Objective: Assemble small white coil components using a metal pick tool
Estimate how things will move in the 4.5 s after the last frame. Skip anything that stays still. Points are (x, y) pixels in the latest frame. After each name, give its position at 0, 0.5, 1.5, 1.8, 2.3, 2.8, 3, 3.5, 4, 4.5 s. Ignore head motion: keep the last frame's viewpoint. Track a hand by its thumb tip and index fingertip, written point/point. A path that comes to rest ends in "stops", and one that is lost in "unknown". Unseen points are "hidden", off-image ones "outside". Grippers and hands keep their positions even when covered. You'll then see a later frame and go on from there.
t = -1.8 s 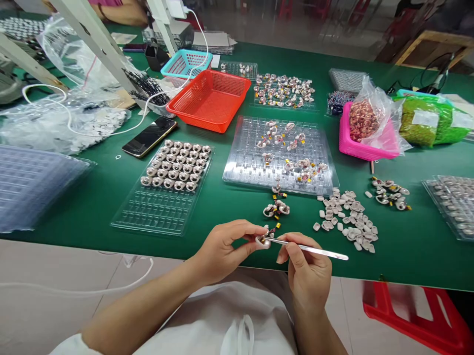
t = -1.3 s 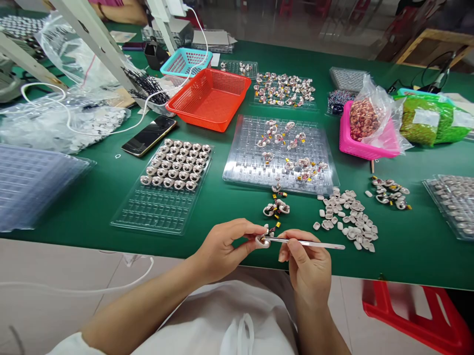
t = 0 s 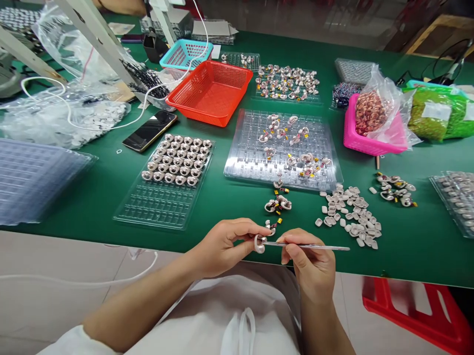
metal tweezers: (307, 247) (308, 249) (307, 245) (304, 242) (306, 266) (309, 252) (307, 248) (305, 245) (307, 264) (309, 255)
left hand: (262, 240)/(274, 237) (257, 236)/(271, 232) (256, 234)/(269, 229) (256, 234)/(270, 229) (254, 235)/(268, 230) (254, 236)/(268, 230) (255, 236)/(268, 229) (253, 235)/(268, 229) (253, 234)/(266, 229) (258, 236)/(263, 233)
right hand: (288, 246)/(288, 241) (288, 244)/(288, 237) (288, 241)/(287, 235) (286, 238)/(285, 232) (280, 258)/(279, 250) (287, 248)/(289, 241) (287, 243)/(288, 237) (286, 240)/(287, 234) (277, 256)/(279, 246) (284, 250)/(285, 242)

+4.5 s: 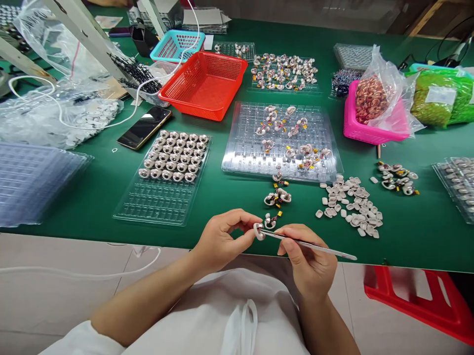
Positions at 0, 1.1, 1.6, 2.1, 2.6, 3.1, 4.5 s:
metal tweezers: (309, 246) (309, 237) (316, 237) (289, 232) (295, 229) (291, 228) (287, 226)
white ring-shaped coil housing: (259, 231) (256, 231) (254, 231) (262, 229) (271, 234) (267, 241) (265, 238)
left hand: (258, 229)/(263, 226) (264, 230)/(266, 229) (261, 232)/(263, 233) (269, 229)/(270, 223) (271, 236)/(277, 222) (271, 240)/(276, 228) (269, 237)/(269, 228)
right hand: (284, 242)/(284, 234) (291, 234)/(289, 231) (300, 236)/(289, 238) (269, 236)/(265, 231) (272, 232)/(271, 232) (268, 237)/(273, 238) (265, 233)/(264, 231)

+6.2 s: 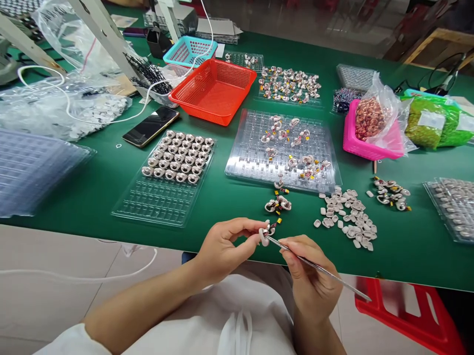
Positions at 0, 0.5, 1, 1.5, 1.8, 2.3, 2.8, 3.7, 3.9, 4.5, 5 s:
metal tweezers: (318, 267) (314, 268) (311, 273) (293, 287) (288, 271) (323, 257) (284, 235) (288, 235) (286, 228) (284, 231) (290, 232)
white ring-shaped coil housing: (264, 237) (264, 236) (265, 236) (264, 235) (262, 231) (256, 235) (259, 237) (261, 246) (262, 244) (263, 243) (261, 239)
left hand: (260, 236)/(270, 229) (266, 238)/(270, 229) (269, 239)/(271, 229) (257, 233)/(268, 229) (254, 229)/(267, 225) (257, 234)/(262, 234) (263, 235)/(269, 231) (262, 246)/(272, 243) (264, 246)/(272, 240) (271, 239)/(273, 239) (267, 236)/(270, 232)
right hand: (286, 255)/(291, 248) (282, 255)/(290, 247) (280, 255)/(287, 249) (272, 253)/(271, 245) (270, 248)/(267, 240) (299, 245)/(285, 241) (260, 238)/(265, 237) (261, 244)/(270, 242) (260, 241)/(268, 240) (268, 245)/(264, 247) (266, 244)/(266, 245)

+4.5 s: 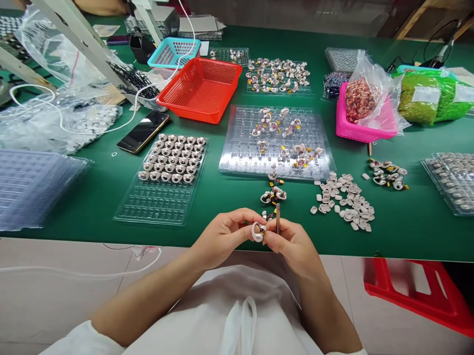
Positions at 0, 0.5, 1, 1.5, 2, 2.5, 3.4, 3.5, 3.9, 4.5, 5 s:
metal tweezers: (278, 219) (284, 220) (285, 219) (282, 219) (282, 228) (289, 224) (307, 243) (303, 244) (299, 240) (303, 235) (279, 292)
left hand: (264, 226)/(267, 227) (260, 225)/(263, 221) (260, 229)/(260, 222) (261, 231)/(262, 222) (259, 234)/(265, 230) (264, 236)/(269, 227) (257, 228)/(256, 223) (257, 228)/(257, 222) (258, 229)/(257, 221) (256, 236)/(256, 232) (265, 232)/(264, 233)
right hand: (262, 233)/(260, 236) (261, 233)/(262, 235) (265, 230)/(263, 231) (262, 229)/(266, 231) (262, 236)/(264, 233) (267, 231)/(270, 228) (301, 243)/(290, 232) (294, 245)/(287, 234) (292, 240)/(285, 231) (288, 236)/(278, 235) (268, 269)/(251, 264)

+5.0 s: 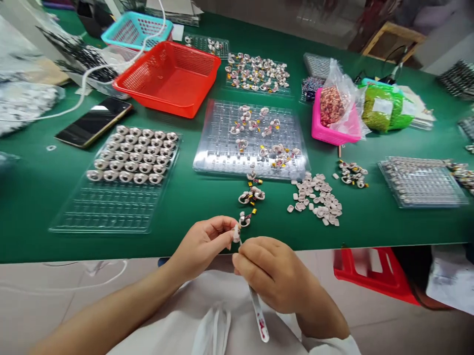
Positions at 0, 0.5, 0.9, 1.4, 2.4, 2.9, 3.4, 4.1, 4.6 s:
metal tweezers: (254, 296) (277, 238) (287, 213) (269, 242) (270, 238) (270, 238) (268, 231) (261, 245) (255, 256)
white ring-shaped coil housing: (236, 233) (243, 226) (235, 222) (232, 229) (234, 235) (235, 237) (241, 237) (235, 240) (229, 259)
small white plastic cover: (290, 208) (290, 208) (272, 217) (239, 233) (237, 231) (237, 232) hidden hidden hidden
left hand: (243, 234)/(242, 235) (248, 230)/(246, 234) (238, 222)/(239, 223) (234, 227)/(236, 226) (233, 232)/(239, 227) (231, 235)/(241, 227) (230, 240)/(248, 228) (230, 237)/(240, 233) (235, 252)/(229, 235)
right hand: (244, 273)/(226, 270) (308, 216)/(299, 207) (289, 213)/(282, 209) (243, 236)/(239, 233) (242, 235)/(242, 230) (242, 236)/(241, 230) (243, 233)/(237, 226) (238, 238)/(233, 235) (238, 256)/(223, 245)

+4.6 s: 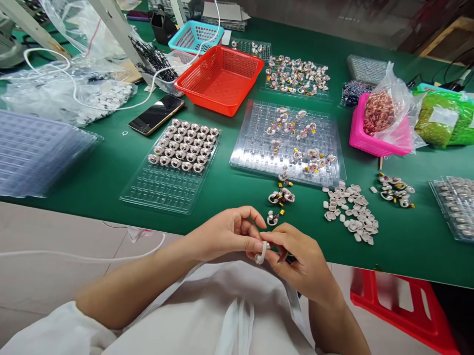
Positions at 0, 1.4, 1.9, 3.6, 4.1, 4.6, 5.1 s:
metal tweezers: (286, 255) hidden (272, 252) hidden hidden hidden hidden
white ring-shaped coil housing: (261, 252) (266, 235) (269, 226) (254, 235) (136, 163) (146, 162) (143, 160)
left hand: (270, 246)/(262, 230) (269, 254)/(279, 225) (264, 222)/(261, 227) (249, 249)/(260, 233) (151, 170)/(158, 168) (134, 170)/(149, 172) (239, 210)/(248, 203)
right hand: (267, 252)/(257, 238) (264, 235)/(260, 238) (268, 229)/(268, 219) (260, 234)/(254, 217) unknown

